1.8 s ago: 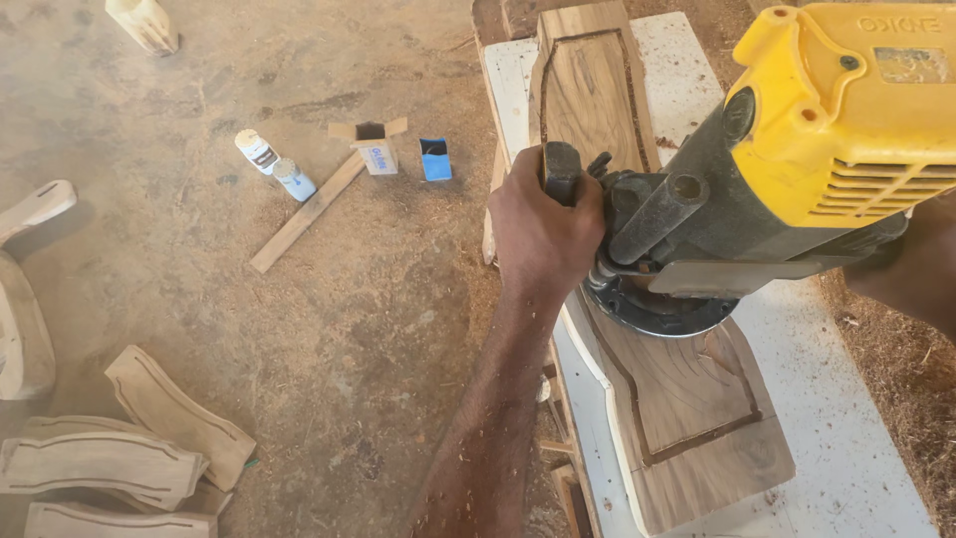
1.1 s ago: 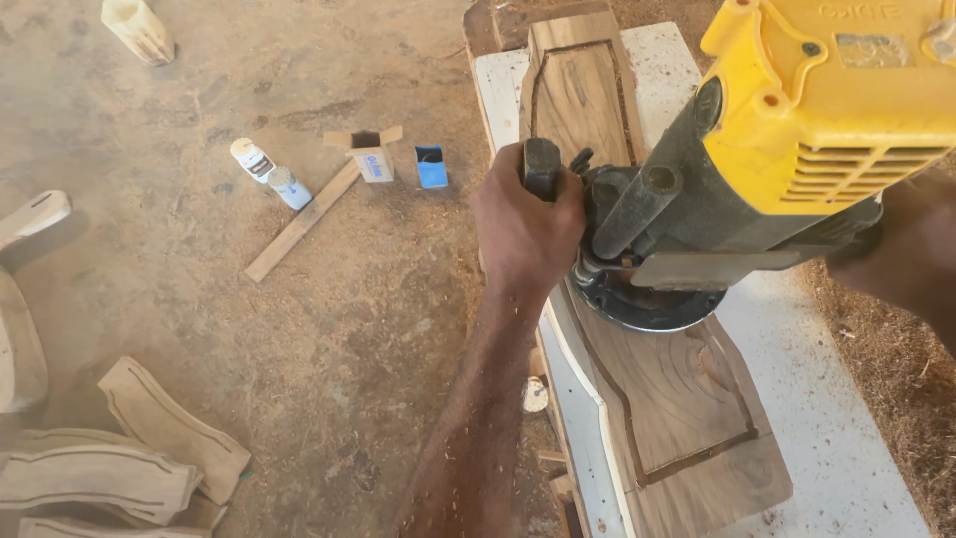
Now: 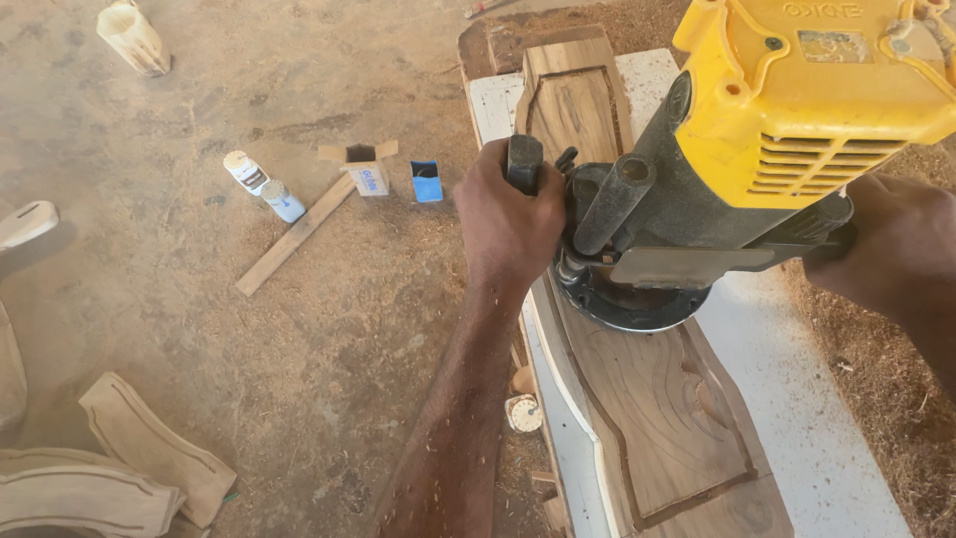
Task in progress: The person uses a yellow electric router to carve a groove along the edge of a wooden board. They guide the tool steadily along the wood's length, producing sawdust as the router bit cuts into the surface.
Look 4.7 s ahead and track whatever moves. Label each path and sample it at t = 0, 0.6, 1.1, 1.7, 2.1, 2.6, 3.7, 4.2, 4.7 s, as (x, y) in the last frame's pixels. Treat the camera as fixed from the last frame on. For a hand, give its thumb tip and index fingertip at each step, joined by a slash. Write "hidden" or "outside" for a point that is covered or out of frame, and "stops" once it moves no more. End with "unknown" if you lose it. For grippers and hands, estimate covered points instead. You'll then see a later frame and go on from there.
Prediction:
yellow and black electric router: (720, 176) (728, 184) (735, 187) (756, 190) (751, 195) (764, 238) (753, 212) (757, 203) (769, 196)
left hand: (542, 167)/(539, 171) (553, 173)/(542, 173) (557, 184)/(546, 184) (583, 169)/(573, 168) (572, 185)/(554, 177) (575, 223)/(556, 207) (568, 199)/(555, 188) (571, 187)/(559, 184) (580, 183)/(570, 174)
right hand: (817, 234)/(839, 221) (813, 247)/(843, 227) (825, 256)/(856, 241) (838, 279)/(872, 255) (849, 263)/(864, 234) (861, 287)/(894, 286) (845, 293)/(896, 290) (851, 292)/(897, 284) (860, 294)/(911, 296)

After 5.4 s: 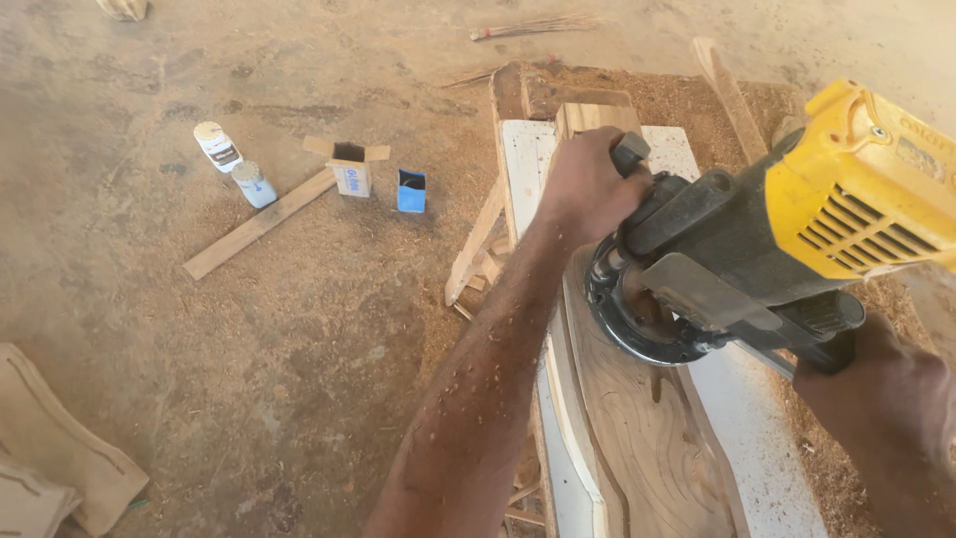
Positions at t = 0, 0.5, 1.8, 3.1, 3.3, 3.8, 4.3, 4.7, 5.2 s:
yellow and black electric router: (774, 232) (792, 265) (773, 328) (754, 233) (738, 235) (701, 242) (667, 244) (653, 245) (629, 233)
left hand: (640, 173)/(632, 160) (652, 202)/(641, 185) (640, 257)/(633, 244) (629, 170)/(619, 161) (618, 167)/(608, 164) (582, 178)/(575, 181) (556, 194)/(544, 197) (541, 206)/(537, 212) (528, 201)/(520, 208)
right hand: (822, 344)/(854, 364) (824, 374)/(870, 377) (825, 432)/(859, 426) (803, 343)/(837, 353) (795, 332)/(827, 341) (778, 304)/(793, 292) (759, 279)/(767, 265) (753, 273)/(747, 260) (721, 265)/(721, 238)

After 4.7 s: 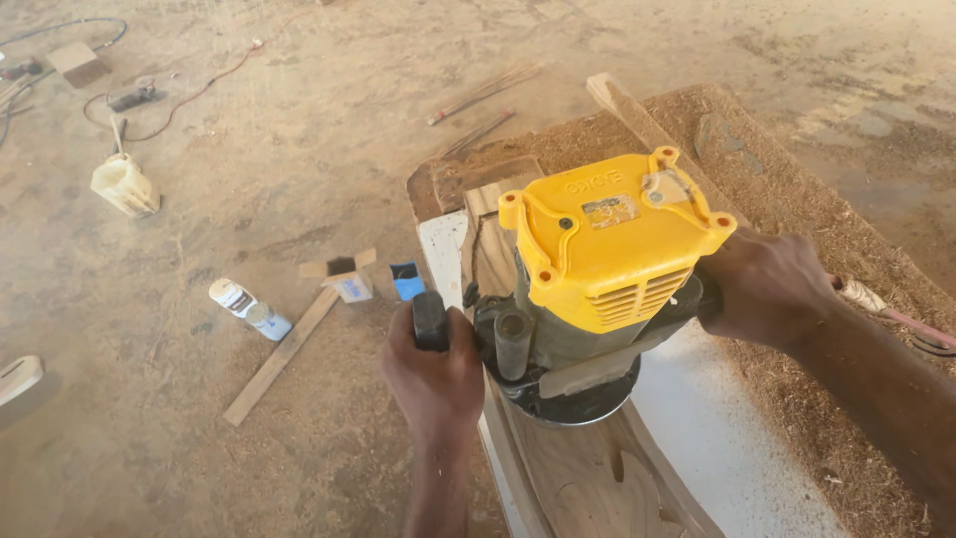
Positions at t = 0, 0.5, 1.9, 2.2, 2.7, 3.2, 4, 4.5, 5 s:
yellow and black electric router: (590, 303) (563, 299) (597, 298) (609, 304) (615, 297) (583, 295) (621, 285) (637, 270) (635, 257)
left hand: (451, 313)/(453, 318) (441, 310)/(439, 316) (481, 263)/(475, 268) (496, 256)/(490, 260) (492, 257)/(486, 260) (456, 284)/(454, 286) (490, 249)/(483, 244) (486, 256)/(483, 247) (483, 252)/(480, 248)
right hand: (715, 290)/(705, 278) (679, 292)/(668, 265) (734, 348)/(737, 329) (744, 369)/(754, 349) (743, 360)/(756, 344) (704, 315)/(706, 292) (739, 355)/(752, 340) (745, 309)/(754, 293) (745, 293)/(745, 263)

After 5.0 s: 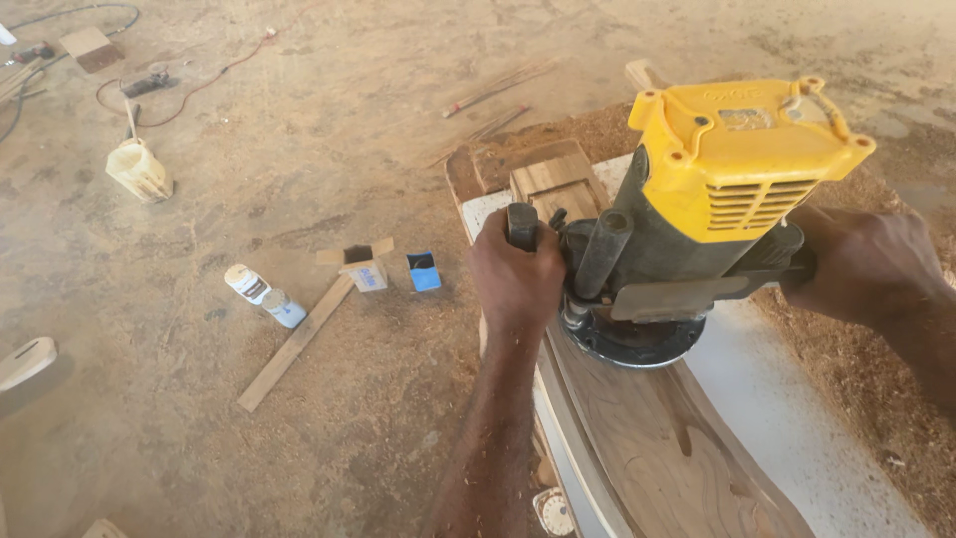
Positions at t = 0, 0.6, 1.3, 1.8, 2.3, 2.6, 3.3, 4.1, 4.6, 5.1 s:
yellow and black electric router: (690, 232) (690, 218) (677, 198) (664, 192) (649, 199) (648, 193) (647, 205) (602, 224) (611, 214) (616, 199)
left hand: (539, 227)/(532, 224) (537, 216)/(530, 213) (531, 203)/(523, 205) (519, 197)/(514, 203) (506, 216)/(502, 221) (508, 215)/(501, 213) (507, 228)/(498, 222) (483, 233)/(481, 246) (489, 231)/(485, 239) (492, 212)/(492, 222)
right hand: (797, 269)/(795, 239) (791, 257)/(792, 230) (774, 241)/(775, 206) (756, 227)/(763, 199) (755, 222)/(755, 196) (757, 219)/(752, 193) (754, 224)/(748, 193) (723, 237)/(721, 213) (728, 231)/(723, 207) (734, 216)/(734, 202)

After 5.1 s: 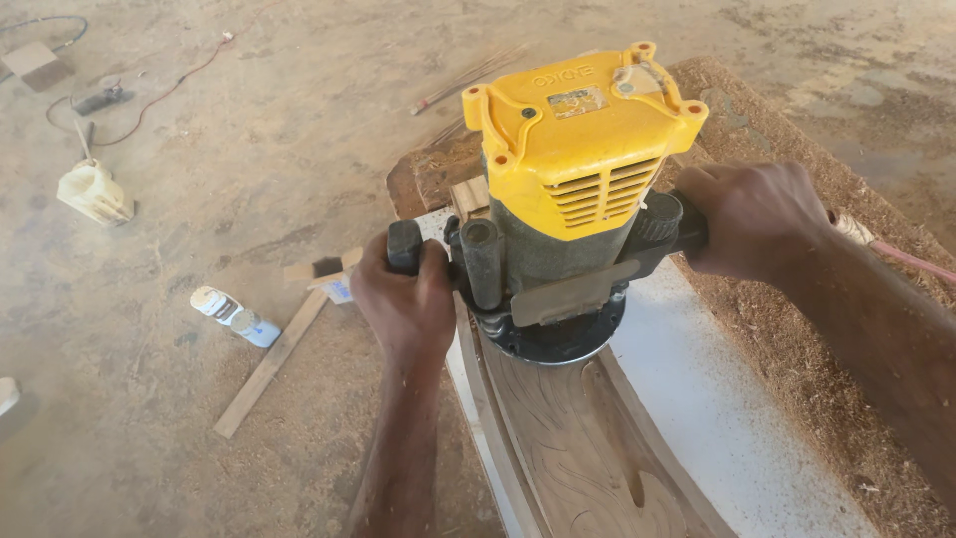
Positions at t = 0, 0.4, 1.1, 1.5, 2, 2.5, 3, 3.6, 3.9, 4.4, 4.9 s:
yellow and black electric router: (568, 221) (608, 205) (635, 197) (638, 201) (641, 208) (651, 209) (652, 218) (669, 186) stops
left hand: (429, 247)/(431, 257) (454, 224)/(450, 229) (467, 211)/(461, 220) (474, 207)/(470, 207) (477, 208)/(474, 215) (480, 209)/(475, 213) (478, 215)/(472, 210) (491, 198)/(487, 196) (499, 196)/(494, 193) (507, 187)/(500, 190) (500, 191)/(495, 191)
right hand: (699, 230)/(698, 215) (736, 228)/(746, 219) (746, 245)/(770, 227) (753, 260)/(773, 239) (759, 271)/(778, 250) (767, 281)/(787, 249) (762, 263)/(780, 248) (787, 242)/(801, 218) (787, 242)/(811, 234) (788, 281)/(834, 276) (790, 259)/(813, 239)

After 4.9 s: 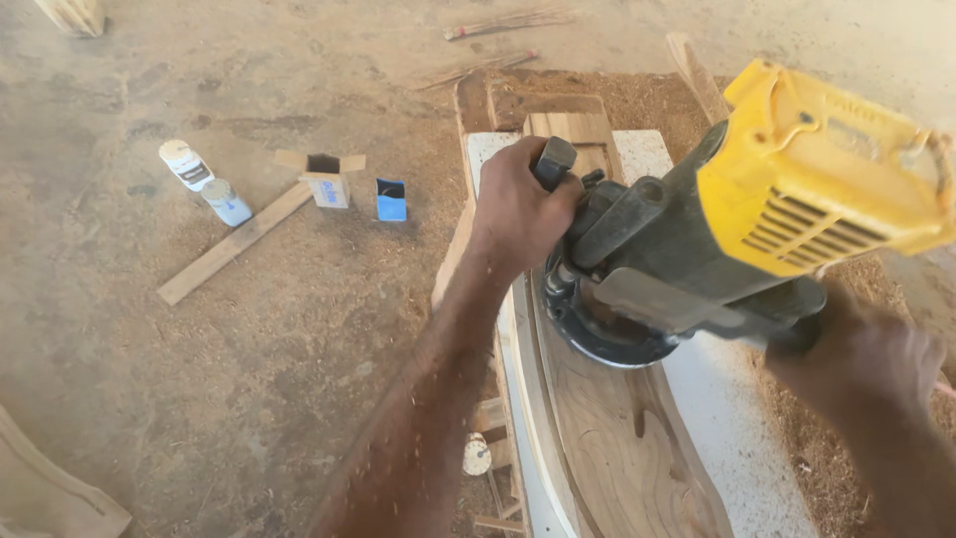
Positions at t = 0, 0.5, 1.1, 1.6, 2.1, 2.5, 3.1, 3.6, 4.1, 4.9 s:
yellow and black electric router: (717, 232) (738, 193) (745, 200) (749, 206) (753, 207) (755, 206) (747, 205) (736, 210) (705, 232) (675, 258)
left hand: (567, 181)/(558, 179) (578, 169)/(559, 162) (582, 164)/(565, 166) (587, 157)/(570, 153) (587, 154)/(576, 153) (590, 150)/(574, 154) (588, 149)/(573, 159) (587, 148)/(573, 154) (565, 171)/(556, 164) (538, 207)/(531, 208)
right hand: (785, 328)/(811, 317) (798, 267)/(816, 253) (802, 304)/(834, 295) (796, 322)/(836, 316) (801, 343)/(847, 335) (797, 356)/(847, 353) (792, 365)/(839, 364) (781, 373)/(828, 361) (767, 363)/(807, 348) (754, 330)/(772, 316)

